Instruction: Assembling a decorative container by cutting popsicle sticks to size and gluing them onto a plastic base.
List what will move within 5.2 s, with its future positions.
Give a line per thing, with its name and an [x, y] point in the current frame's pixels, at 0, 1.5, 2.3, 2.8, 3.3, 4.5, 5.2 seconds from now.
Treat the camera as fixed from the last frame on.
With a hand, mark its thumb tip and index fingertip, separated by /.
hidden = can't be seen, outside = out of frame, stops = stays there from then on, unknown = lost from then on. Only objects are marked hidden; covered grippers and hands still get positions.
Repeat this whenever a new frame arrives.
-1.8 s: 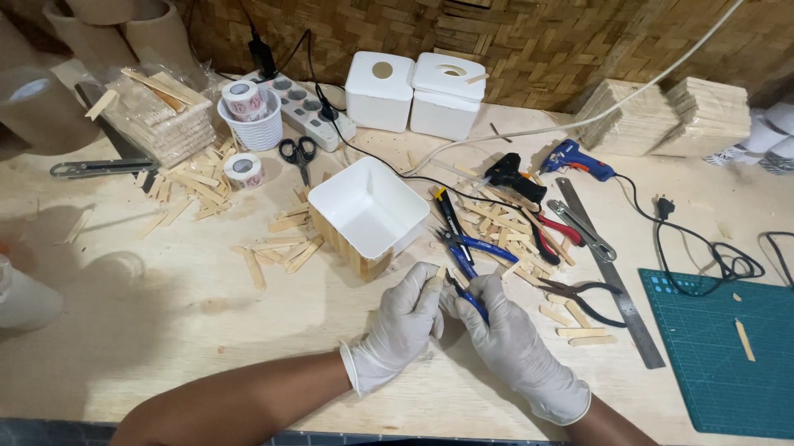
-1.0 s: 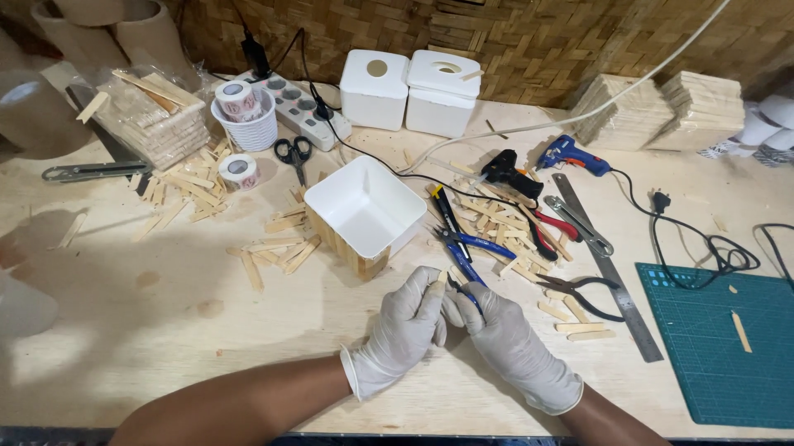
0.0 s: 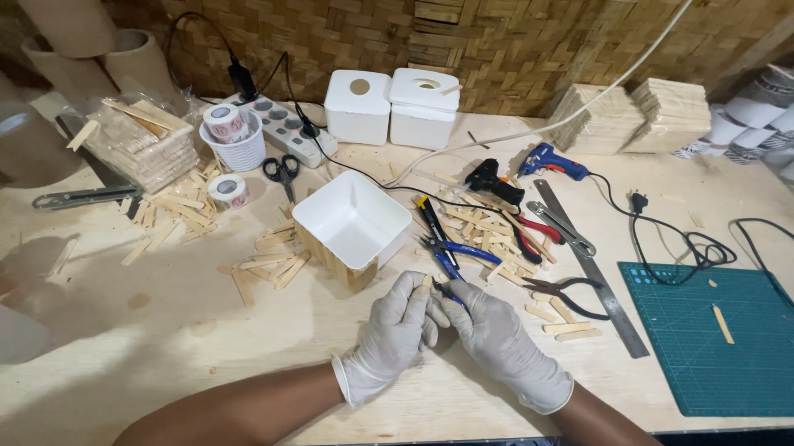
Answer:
right hand: [446, 304]/[444, 286] [445, 306]/[461, 301] [448, 305]/[459, 298] [447, 308]/[459, 302] [442, 305]/[454, 298] [440, 314]/[451, 314] [451, 301]/[445, 280]

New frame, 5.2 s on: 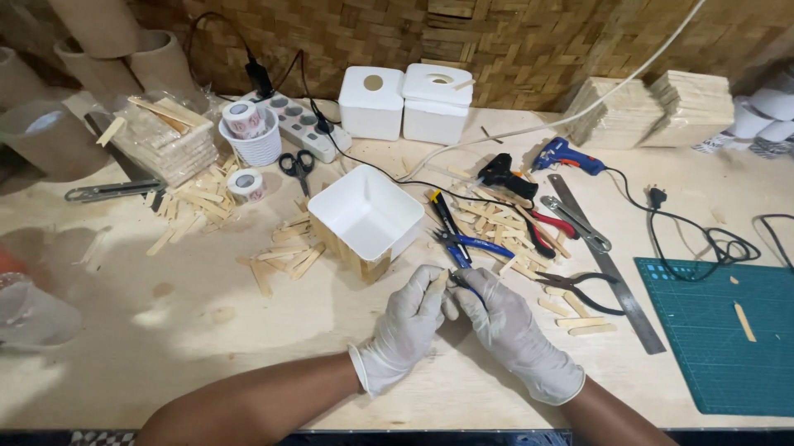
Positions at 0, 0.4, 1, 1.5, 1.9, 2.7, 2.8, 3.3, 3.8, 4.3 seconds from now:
wooden popsicle stick: [442, 278] [441, 278] [437, 277] [435, 273] [452, 283] [483, 266] [479, 258] [552, 175] [493, 203] [468, 203]
white plastic container partly covered with sticks: [365, 222] [365, 222] [365, 222] [365, 222] [365, 222] [365, 218] [364, 218] [357, 226] [368, 215] [384, 214]
left hand: [442, 282]/[450, 291] [441, 285]/[443, 298] [437, 282]/[438, 296] [434, 276]/[442, 288] [451, 282]/[455, 285] [409, 266]/[396, 233] [427, 260]/[424, 222] [467, 240]/[436, 258] [406, 258]/[389, 246] [403, 262]/[416, 205]
right hand: [461, 294]/[455, 273] [466, 305]/[458, 291] [457, 290]/[466, 279] [454, 291]/[471, 273] [458, 296]/[463, 270] [473, 279]/[471, 278] [481, 271]/[479, 270] [545, 198]/[545, 198] [491, 217]/[485, 214] [479, 216]/[475, 215]

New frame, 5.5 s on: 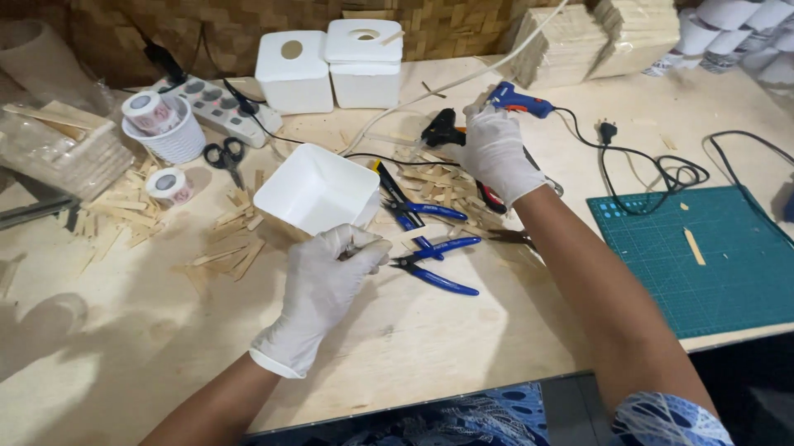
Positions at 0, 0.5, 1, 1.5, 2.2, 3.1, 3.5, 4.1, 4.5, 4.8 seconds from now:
wooden popsicle stick: [366, 249] [373, 206] [345, 201] [347, 215] [342, 219] [341, 222] [345, 222] [345, 224] [352, 216] [337, 195]
black hot glue gun: [447, 129] [462, 118] [443, 201] [428, 211] [431, 207] [428, 211] [431, 209] [434, 213] [446, 171] [464, 130]
left hand: [387, 248]/[383, 245] [354, 221]/[356, 221] [324, 213]/[325, 210] [345, 223]/[344, 221] [343, 230]/[344, 226] [343, 231]/[343, 228] [345, 231]/[345, 226] [351, 232]/[346, 229] [346, 229]/[343, 225] [329, 210]/[326, 209]
right hand: [449, 148]/[469, 114] [457, 151]/[471, 120] [445, 216]/[450, 195] [419, 224]/[429, 202] [419, 225]/[426, 205] [414, 226]/[420, 208] [413, 229]/[419, 212] [436, 232]/[450, 210] [443, 191]/[451, 162] [469, 147]/[479, 128]

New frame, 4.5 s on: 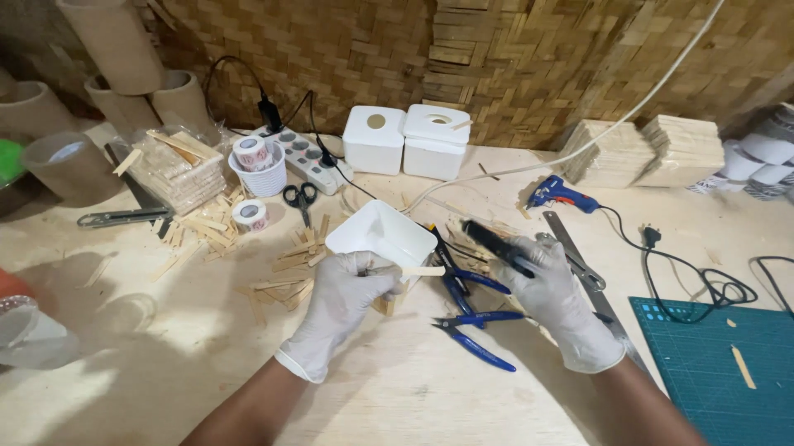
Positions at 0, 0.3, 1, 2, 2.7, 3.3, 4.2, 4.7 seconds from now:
wooden popsicle stick: [413, 270] [402, 250] [411, 273] [464, 263] [424, 289] [425, 293] [425, 289] [429, 295]
white plastic container partly covered with sticks: [380, 245] [380, 245] [380, 245] [426, 255] [421, 263] [421, 266] [424, 266] [430, 272]
black hot glue gun: [498, 247] [514, 213] [506, 217] stops
left hand: [405, 281]/[403, 277] [392, 261]/[390, 260] [390, 264]/[390, 267] [450, 305]/[441, 286] [446, 303]/[441, 277] [423, 283]/[434, 276] [407, 278]/[422, 286] [417, 278]/[437, 276]
right hand: [491, 264]/[503, 239] [517, 229]/[528, 214] [431, 279]/[426, 268] [470, 282]/[475, 265] [453, 297]/[446, 286] [452, 301]/[445, 294] [455, 295]/[449, 283] [443, 297]/[474, 282]

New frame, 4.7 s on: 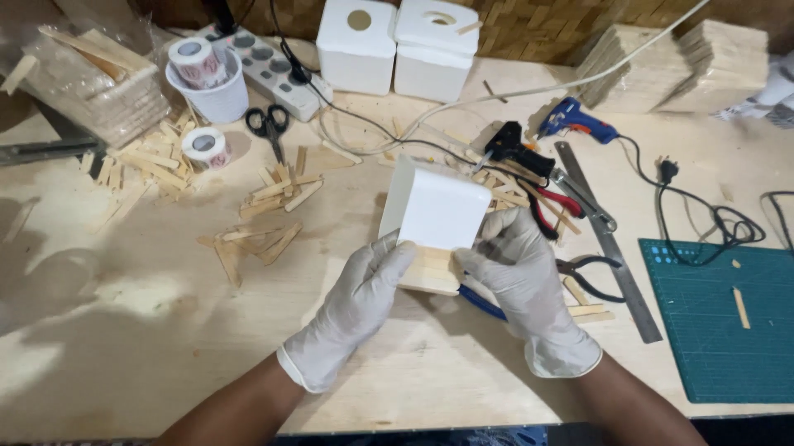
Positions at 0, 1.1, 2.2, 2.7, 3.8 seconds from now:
wooden popsicle stick: [433, 251] [426, 252] [377, 218] hidden hidden
white plastic container partly covered with sticks: [434, 224] [434, 229] [359, 187] [411, 219] [393, 218]
left hand: [420, 235]/[442, 229] [429, 243]/[448, 253] [357, 204]/[361, 213] [393, 233]/[399, 228] [388, 252]/[409, 240]
right hand: [449, 253]/[485, 235] [441, 249]/[485, 234] [494, 237]/[535, 199] [423, 296]/[424, 264] [415, 275]/[418, 255]

